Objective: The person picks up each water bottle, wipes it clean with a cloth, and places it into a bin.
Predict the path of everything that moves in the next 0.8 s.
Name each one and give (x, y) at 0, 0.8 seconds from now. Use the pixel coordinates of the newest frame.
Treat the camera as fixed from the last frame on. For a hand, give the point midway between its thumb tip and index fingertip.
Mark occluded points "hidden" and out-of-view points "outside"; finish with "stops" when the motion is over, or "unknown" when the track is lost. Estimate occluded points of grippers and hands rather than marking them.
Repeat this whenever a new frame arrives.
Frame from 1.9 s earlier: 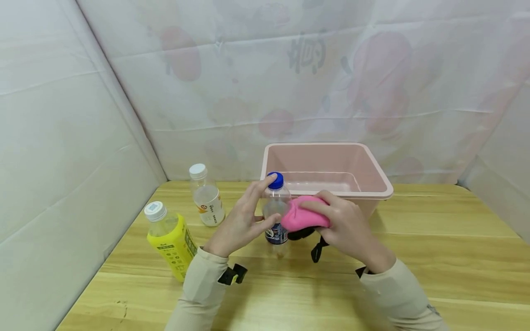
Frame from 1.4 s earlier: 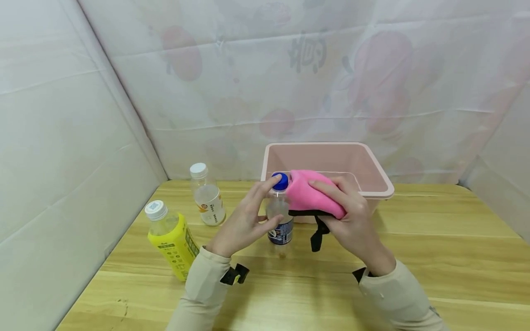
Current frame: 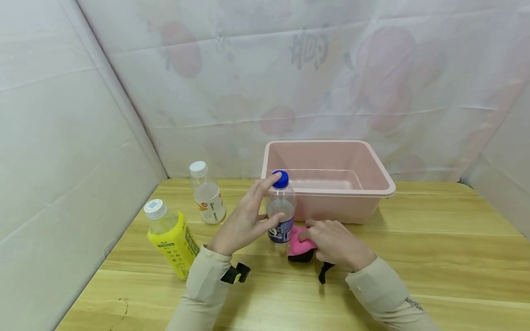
pink cloth with black trim: (301, 245) (311, 209)
right hand: (321, 247) (327, 209)

